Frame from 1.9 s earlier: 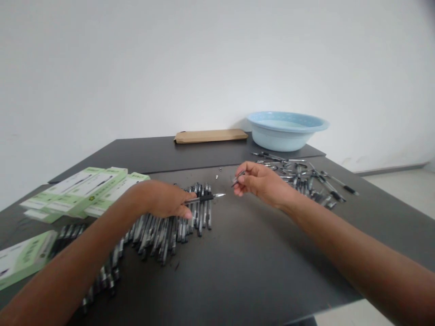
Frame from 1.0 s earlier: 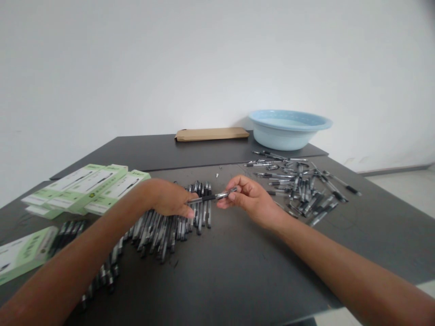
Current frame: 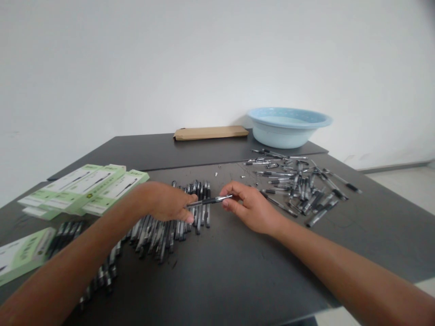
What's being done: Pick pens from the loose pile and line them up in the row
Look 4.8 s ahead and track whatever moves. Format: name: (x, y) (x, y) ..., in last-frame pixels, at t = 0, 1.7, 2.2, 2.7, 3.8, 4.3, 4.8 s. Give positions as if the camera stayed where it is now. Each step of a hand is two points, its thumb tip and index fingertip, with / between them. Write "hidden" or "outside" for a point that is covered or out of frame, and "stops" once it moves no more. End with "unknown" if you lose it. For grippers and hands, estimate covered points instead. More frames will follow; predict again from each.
clear pen with black grip: (202, 202) (204, 205) (204, 206) (203, 209) (204, 204) (212, 208) (221, 206)
clear pen cap: (224, 198) (225, 201) (226, 202) (226, 205) (214, 191) (213, 190) (221, 189)
right hand: (226, 203)/(222, 199) (222, 207)/(221, 205) (223, 209)/(222, 208) (223, 212)/(223, 210) (217, 191)/(215, 189) (211, 179)/(207, 171) (225, 185)/(224, 184)

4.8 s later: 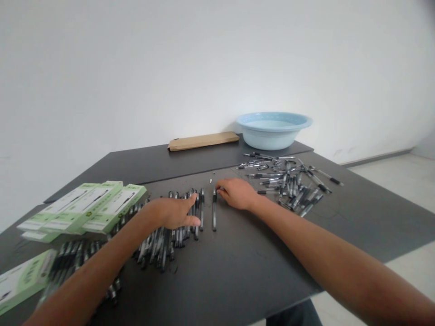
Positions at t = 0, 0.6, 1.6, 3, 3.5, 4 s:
clear pen with black grip: (215, 211) (203, 217) (207, 215) stops
clear pen cap: (215, 196) (204, 203) (206, 201) stops
clear pen barrel with black grip: hidden hidden hidden (244, 151) (209, 183) (206, 191)
left hand: (198, 221)/(195, 194) (199, 227)/(199, 201) (195, 224)/(193, 198) (194, 232)/(200, 205) (200, 214)/(197, 187) (210, 215)/(214, 194)
right hand: (219, 191)/(218, 190) (205, 207)/(202, 201) (209, 204)/(205, 200) (249, 156)/(251, 155) (202, 197)/(205, 191) (195, 204)/(197, 202)

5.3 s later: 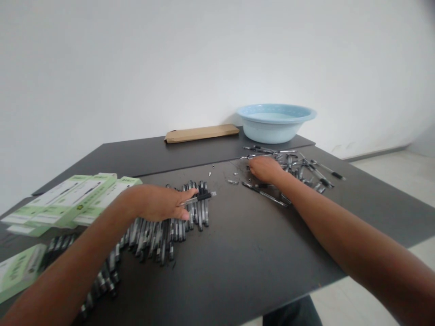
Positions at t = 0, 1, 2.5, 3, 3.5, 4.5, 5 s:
clear pen barrel with black grip: (196, 198) (189, 192) (187, 193) (187, 194) (186, 194) (187, 195) (188, 197)
left hand: (189, 215)/(196, 189) (182, 209)/(188, 187) (181, 210)/(185, 187) (180, 211)/(184, 189) stops
right hand: (252, 168)/(252, 168) (239, 155)/(242, 157) (243, 151)/(248, 154) (245, 150)/(248, 155) (241, 153)/(244, 157) stops

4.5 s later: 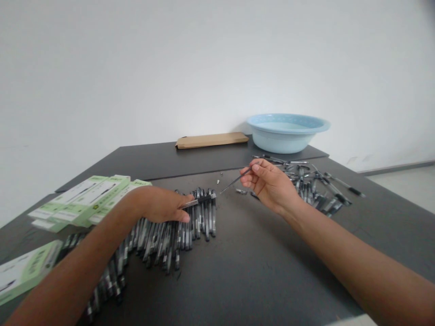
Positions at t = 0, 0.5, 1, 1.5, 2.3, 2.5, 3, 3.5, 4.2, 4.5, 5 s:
thin black ink refill: (237, 179) (243, 176) (234, 180) (234, 182) (234, 184) (231, 189) (226, 197) (225, 194) (222, 198) stops
right hand: (253, 166)/(254, 166) (254, 164)/(254, 165) (251, 168)/(253, 169) (250, 168)/(253, 169) (245, 180)/(246, 182) (237, 185)/(240, 189) (230, 200)/(231, 197) (239, 193)/(240, 191) (236, 192)/(235, 196) (235, 200)/(235, 196) (238, 196)/(237, 191)

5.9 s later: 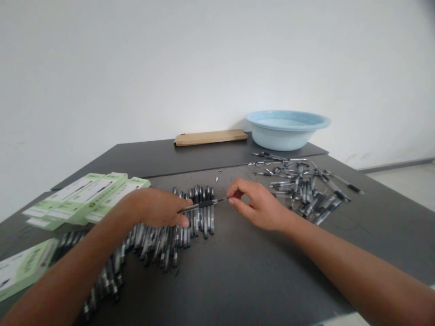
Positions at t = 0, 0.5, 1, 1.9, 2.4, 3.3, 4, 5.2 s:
small silver pen tip: hidden hidden hidden (243, 181) (243, 181) (246, 180) (250, 174) (225, 199)
left hand: (188, 223)/(191, 205) (187, 223)/(192, 206) (187, 225)/(192, 207) (186, 221)/(189, 202) (188, 222)/(191, 201) (188, 225)/(193, 205) (189, 226)/(192, 208) (186, 223)/(185, 221)
right hand: (233, 202)/(231, 201) (232, 203)/(229, 203) (230, 206)/(227, 206) (251, 173)/(249, 173) (248, 182)/(244, 177) (250, 182)/(248, 181) (252, 179)/(250, 176) (226, 198)/(227, 197)

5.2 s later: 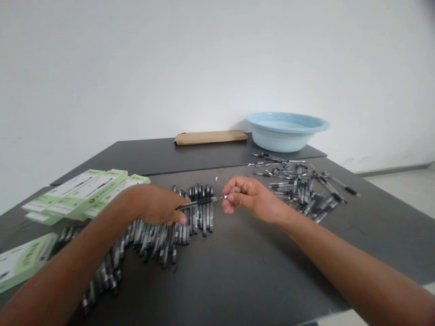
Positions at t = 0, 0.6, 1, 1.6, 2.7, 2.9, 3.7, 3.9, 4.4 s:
clear pen barrel with black grip: (196, 203) (196, 204) (198, 206) (199, 206) (199, 208) stops
thin black ink refill: (203, 201) (203, 202) (204, 205) (205, 205) (204, 207) stops
small silver pen tip: (225, 197) (225, 198) (222, 201) (221, 202) (220, 204) (220, 204) (222, 205) stops
left hand: (186, 220)/(184, 218) (186, 222)/(188, 215) (188, 222)/(191, 211) (186, 223)/(188, 215) (187, 224)/(189, 214) (187, 224)/(191, 210) (188, 225)/(191, 216) stops
right hand: (226, 197)/(226, 195) (226, 197)/(226, 194) (223, 200)/(223, 197) (223, 203)/(222, 203) (224, 207)/(225, 207) (223, 208)/(224, 208) (224, 213)/(223, 207) (223, 211)/(223, 208) (224, 216)/(222, 204)

